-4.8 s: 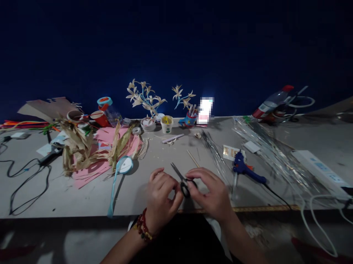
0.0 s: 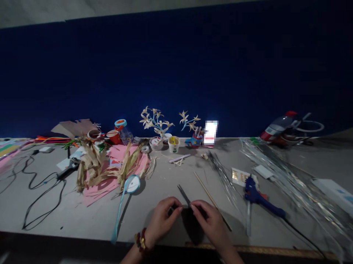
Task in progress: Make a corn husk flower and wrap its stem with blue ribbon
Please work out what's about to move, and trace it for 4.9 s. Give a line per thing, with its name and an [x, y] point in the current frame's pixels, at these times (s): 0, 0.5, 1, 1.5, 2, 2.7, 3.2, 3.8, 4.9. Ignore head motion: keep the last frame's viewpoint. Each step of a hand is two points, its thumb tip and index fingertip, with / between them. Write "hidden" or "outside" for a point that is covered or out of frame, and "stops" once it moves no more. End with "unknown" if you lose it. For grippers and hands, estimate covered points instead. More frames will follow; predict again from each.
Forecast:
long corn husk leaf: [126, 158] [126, 158] [126, 158] [126, 158] [119, 160] [112, 161] [118, 167] [133, 173] [186, 194]
black scissors: [189, 202] [190, 203] [192, 196] [191, 192] stops
left hand: [180, 208]/[182, 212] [181, 214]/[182, 219] [173, 209]/[175, 211] [146, 192]/[147, 194] [124, 175]/[122, 177] [116, 174]/[115, 176] [123, 170]/[124, 169] [137, 189]/[139, 191] [182, 207]/[182, 214]
right hand: [193, 207]/[190, 208] [194, 219]/[186, 211] [194, 209]/[190, 202] [193, 209]/[191, 202] [195, 209]/[192, 203] [195, 208]/[192, 204] [196, 209]/[192, 204] [192, 210]/[189, 205] [183, 203]/[184, 201]

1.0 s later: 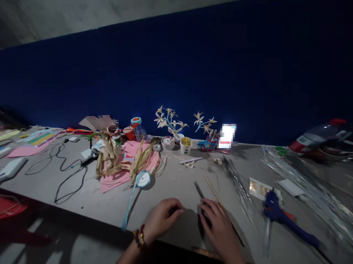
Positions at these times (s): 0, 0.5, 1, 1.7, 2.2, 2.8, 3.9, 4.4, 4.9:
long corn husk leaf: [138, 155] [138, 155] [133, 155] [127, 155] [132, 161] [145, 169] [196, 197] [200, 192] [197, 194]
left hand: [182, 209]/[183, 213] [156, 189]/[157, 191] [137, 169]/[134, 171] [130, 167]/[128, 169] [136, 164]/[137, 163] [148, 184]/[149, 186] [192, 209]/[190, 216] [193, 205]/[194, 220] [196, 208]/[191, 215]
right hand: [203, 215]/[199, 206] [203, 214]/[201, 206] [204, 214]/[201, 207] [205, 214]/[202, 208] [205, 214]/[202, 209] [202, 215]/[198, 208] [193, 206]/[194, 204] stops

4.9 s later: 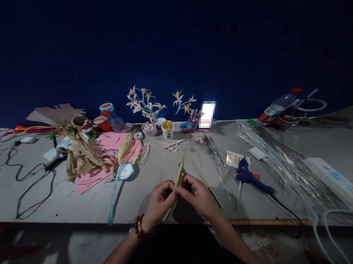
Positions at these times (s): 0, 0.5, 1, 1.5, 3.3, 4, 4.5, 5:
long corn husk leaf: [179, 176] [179, 175] [180, 175] [181, 174] [116, 156] stops
thin corn husk strip: hidden hidden hidden hidden [204, 191] [181, 188] [191, 196] [178, 197]
left hand: [179, 189]/[176, 196] [178, 189]/[175, 196] [176, 189]/[174, 198] [176, 190]/[177, 195] [126, 162]/[122, 159] [161, 179]/[160, 176] [167, 190]/[173, 193] [172, 197]/[177, 198]
right hand: [178, 186]/[181, 190] [180, 187]/[181, 192] [180, 188]/[183, 193] [181, 189]/[181, 194] [200, 180]/[204, 187] [184, 191]/[187, 196] [207, 196]/[211, 201] [182, 200]/[179, 202]

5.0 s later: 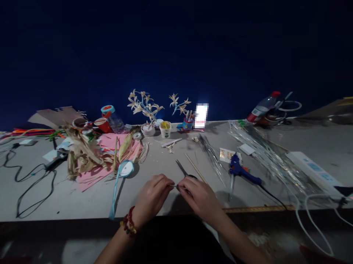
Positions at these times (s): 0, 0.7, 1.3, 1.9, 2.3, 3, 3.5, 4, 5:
thin corn husk strip: [175, 186] [176, 182] [172, 178] [171, 177] [172, 179] [176, 178] [174, 173] [174, 175] [182, 181]
left hand: [170, 186]/[174, 186] [167, 182]/[172, 182] [169, 177]/[171, 179] [169, 174]/[170, 178] [170, 174]/[168, 176] [178, 178]/[175, 179] [177, 177]/[174, 180] [174, 180]/[176, 183] [174, 176]/[173, 177]
right hand: [179, 188]/[177, 190] [180, 182]/[180, 187] [176, 184]/[171, 185] [175, 181]/[172, 178] [179, 179]/[175, 182] [181, 178]/[176, 179] [181, 180]/[173, 179] [179, 179]/[176, 179] [194, 176]/[195, 178]

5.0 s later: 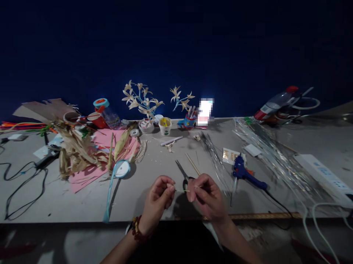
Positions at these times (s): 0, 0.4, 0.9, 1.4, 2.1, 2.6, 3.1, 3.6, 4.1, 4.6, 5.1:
thin corn husk strip: [182, 191] [184, 189] [188, 188] [191, 186] [188, 185] [180, 185] [178, 186] [176, 188] [175, 191] [176, 186] [174, 189]
left hand: [173, 184]/[172, 183] [173, 186]/[177, 182] [184, 196]/[186, 195] [181, 192]/[182, 195] [176, 190]/[178, 194] [175, 186]/[178, 185] [170, 189]/[176, 189] [170, 190]/[175, 190] [174, 192]/[171, 192] [169, 187]/[169, 188] [168, 191]/[172, 191]
right hand: [196, 188]/[198, 189] [203, 182]/[204, 183] [201, 179]/[202, 179] [208, 178]/[208, 177] [211, 172]/[212, 171] [188, 185]/[181, 183] [184, 185]/[185, 193] [177, 186]/[176, 195] [176, 195]/[178, 202] [186, 184]/[183, 186] [177, 188]/[178, 193]

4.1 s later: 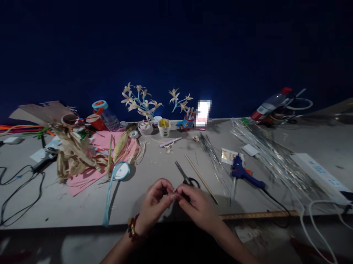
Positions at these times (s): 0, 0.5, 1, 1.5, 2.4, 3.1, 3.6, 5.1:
left hand: [174, 193]/[172, 193] [170, 188]/[169, 189] [168, 192]/[172, 192] [166, 191]/[172, 188] [171, 196]/[171, 192] [168, 189]/[167, 190] [170, 190]/[168, 192] [172, 195]/[171, 200]
right hand: [176, 196]/[178, 203] [186, 185]/[183, 186] [177, 189]/[178, 194] [175, 189]/[175, 194] [173, 200]/[168, 198] [173, 197]/[174, 202] [176, 196]/[172, 198] [179, 194]/[172, 194]

